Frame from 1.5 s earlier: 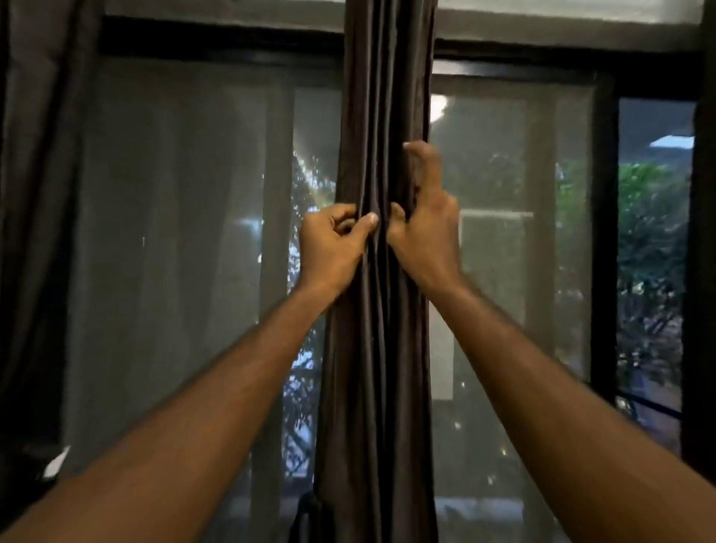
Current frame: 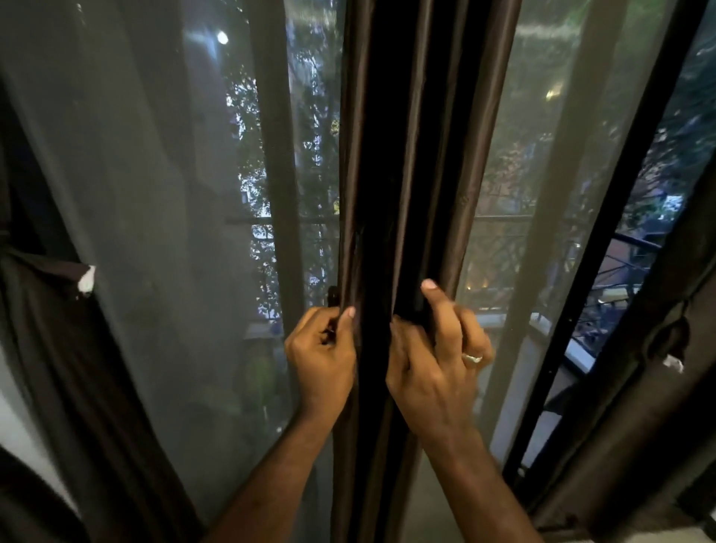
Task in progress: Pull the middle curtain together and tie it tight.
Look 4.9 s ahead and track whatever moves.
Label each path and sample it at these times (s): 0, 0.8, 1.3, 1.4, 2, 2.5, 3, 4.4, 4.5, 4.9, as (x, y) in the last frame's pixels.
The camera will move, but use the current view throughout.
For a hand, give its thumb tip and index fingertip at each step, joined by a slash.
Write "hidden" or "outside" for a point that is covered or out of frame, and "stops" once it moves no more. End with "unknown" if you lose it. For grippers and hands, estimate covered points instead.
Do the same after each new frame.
dark brown curtain: (401, 257) (434, 269) (421, 252) (415, 253) (400, 233) (404, 236) (409, 237) (391, 230) (390, 230) (396, 234)
left hand: (346, 309)/(349, 323) (386, 377)/(392, 387) (396, 314)/(376, 334) (373, 308)/(361, 328) (336, 295)/(332, 296) (355, 307)/(355, 314) (354, 304)/(344, 321) (351, 311)/(348, 334) (345, 310)/(343, 336) (366, 307)/(353, 330)
right hand: (397, 322)/(396, 318) (408, 365)/(403, 360) (379, 349)/(380, 353) (378, 345)/(375, 348) (398, 325)/(396, 320) (356, 352)/(359, 357) (382, 354)/(377, 340) (368, 342)/(362, 348) (370, 342)/(364, 344) (360, 344)/(356, 341)

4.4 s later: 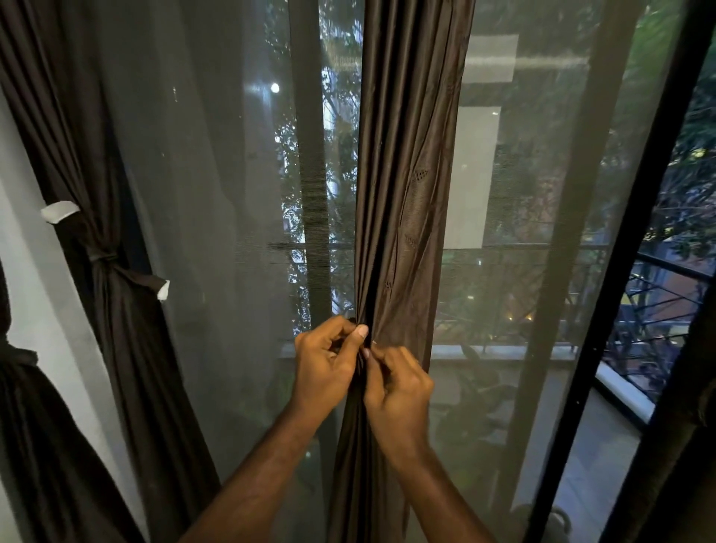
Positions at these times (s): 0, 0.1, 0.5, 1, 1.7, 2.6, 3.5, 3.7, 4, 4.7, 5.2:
dark brown curtain: (397, 257) (396, 258) (402, 261) (395, 257) (404, 256) (394, 265) (375, 263) (369, 262) (355, 261) (346, 255) (360, 254)
left hand: (361, 325)/(358, 345) (356, 324)/(353, 346) (372, 322)/(362, 341) (357, 318)/(344, 338) (367, 316)/(359, 337) (354, 321)/(339, 342) (362, 319)/(351, 343) (361, 320)/(347, 338) (338, 320)/(321, 343) (310, 311)/(301, 333) (330, 314)/(319, 332)
right hand: (375, 353)/(370, 358) (378, 354)/(372, 355) (369, 355)/(365, 353) (416, 333)/(435, 319) (377, 345)/(372, 349) (428, 330)/(446, 313) (363, 359)/(359, 357) (356, 362)/(347, 348) (381, 329)/(387, 311) (386, 324)/(393, 311) (381, 337)/(380, 344)

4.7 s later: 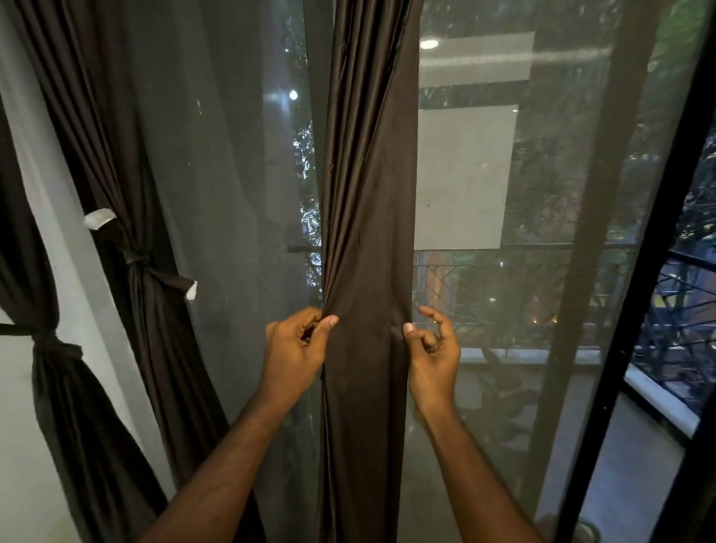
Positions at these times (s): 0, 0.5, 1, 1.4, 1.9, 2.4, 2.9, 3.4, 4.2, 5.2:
dark brown curtain: (367, 257) (381, 256) (372, 255) (364, 255) (359, 253) (366, 256) (392, 255) (384, 259) (389, 264) (360, 272)
brown fabric tieback with white tips: hidden hidden hidden hidden (402, 366) (399, 352) (385, 340) (378, 353) (388, 349) (351, 351)
left hand: (332, 313)/(324, 335) (352, 316)/(341, 335) (357, 319)/(348, 345) (354, 320)/(331, 341) (339, 322)/(347, 303) (350, 324)/(344, 331) (386, 348)/(382, 339) (387, 355)/(348, 340) (395, 344)/(377, 341) (353, 333)/(349, 338)
right hand: (409, 327)/(415, 313) (404, 340)/(403, 347) (363, 357)/(360, 355) (355, 356)/(345, 344) (399, 338)/(397, 328) (397, 341)/(400, 347) (387, 345)/(381, 327) (370, 352)/(365, 332) (389, 342)/(374, 322) (355, 335)/(340, 338)

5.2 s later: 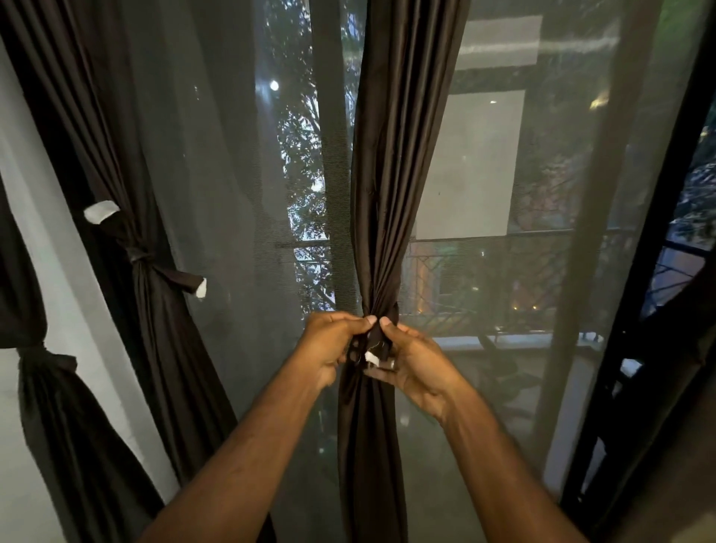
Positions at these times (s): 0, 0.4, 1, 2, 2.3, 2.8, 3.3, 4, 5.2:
dark brown curtain: (380, 257) (388, 265) (430, 257) (437, 253) (440, 257) (439, 257) (450, 258) (447, 247) (427, 223)
brown fabric tieback with white tips: (375, 339) (374, 339) (419, 325) (429, 309) (430, 321) (434, 321) (444, 332) (444, 301) (424, 293)
left hand: (375, 321)/(372, 326) (386, 318)/(379, 324) (408, 320)/(409, 338) (421, 316)/(415, 329) (434, 328)/(409, 331) (424, 320)/(420, 310) (426, 317)/(428, 333) (418, 274)/(429, 285) (393, 261)/(398, 277)
right hand: (379, 323)/(363, 326) (375, 324)/(361, 334) (416, 352)/(406, 352) (428, 329)/(422, 307) (430, 327)/(428, 328) (435, 324)/(425, 327) (443, 325)/(445, 334) (442, 309)/(447, 332) (421, 300)/(430, 323)

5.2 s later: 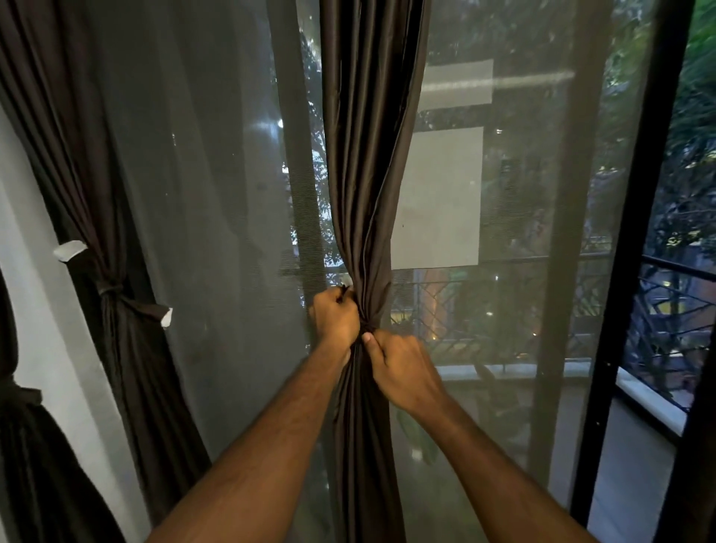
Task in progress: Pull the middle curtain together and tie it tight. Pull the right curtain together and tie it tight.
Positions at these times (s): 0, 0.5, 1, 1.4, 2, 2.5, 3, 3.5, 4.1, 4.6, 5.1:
dark brown curtain: (367, 257) (404, 271) outside stops
dark brown curtain: (696, 448) (696, 448) (696, 448) (696, 448) (696, 448) outside outside outside outside outside outside
brown fabric tieback with white tips: (365, 327) (384, 328) (401, 335) stops
left hand: (349, 293)/(352, 309) (363, 287)/(360, 311) (470, 203)/(440, 244) outside/(605, 1) outside outside outside outside outside outside outside
right hand: (366, 333)/(376, 357) (392, 339)/(410, 360) (494, 234)/(493, 236) outside outside outside outside outside outside outside outside

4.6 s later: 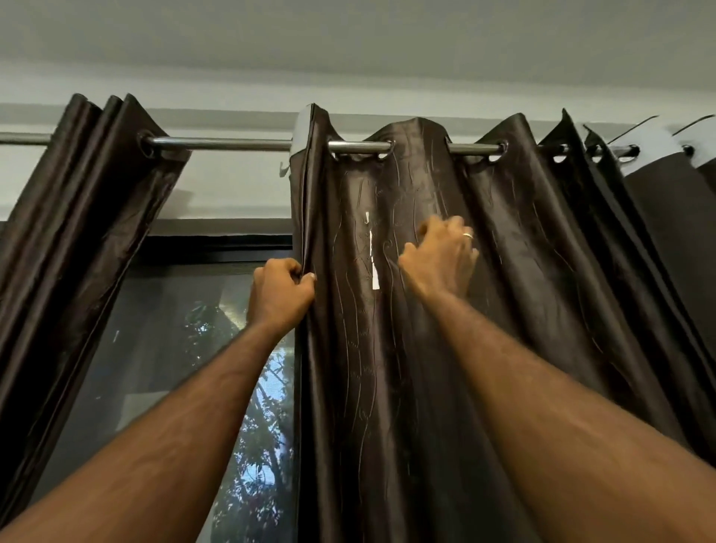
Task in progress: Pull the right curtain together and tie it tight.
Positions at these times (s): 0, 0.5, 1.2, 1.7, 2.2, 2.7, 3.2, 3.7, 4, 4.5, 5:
dark brown curtain: (459, 336) (438, 330) (423, 327) (428, 332) (410, 328) (313, 332) (325, 352) (286, 425) outside outside outside
left hand: (312, 272)/(309, 285) (308, 271)/(302, 285) (326, 260)/(317, 280) (322, 275)/(313, 292) (319, 277)/(314, 292) (292, 270)/(275, 295) (302, 301)/(296, 295) (283, 339)/(284, 343) (272, 484)/(285, 481) outside outside
right hand: (408, 247)/(420, 233) (440, 265)/(443, 255) (329, 260)/(323, 259) (426, 251)/(451, 234) (443, 248)/(443, 233) (304, 251)/(298, 238) (395, 288)/(388, 287) (292, 293)/(295, 299) (304, 464)/(293, 418) outside outside

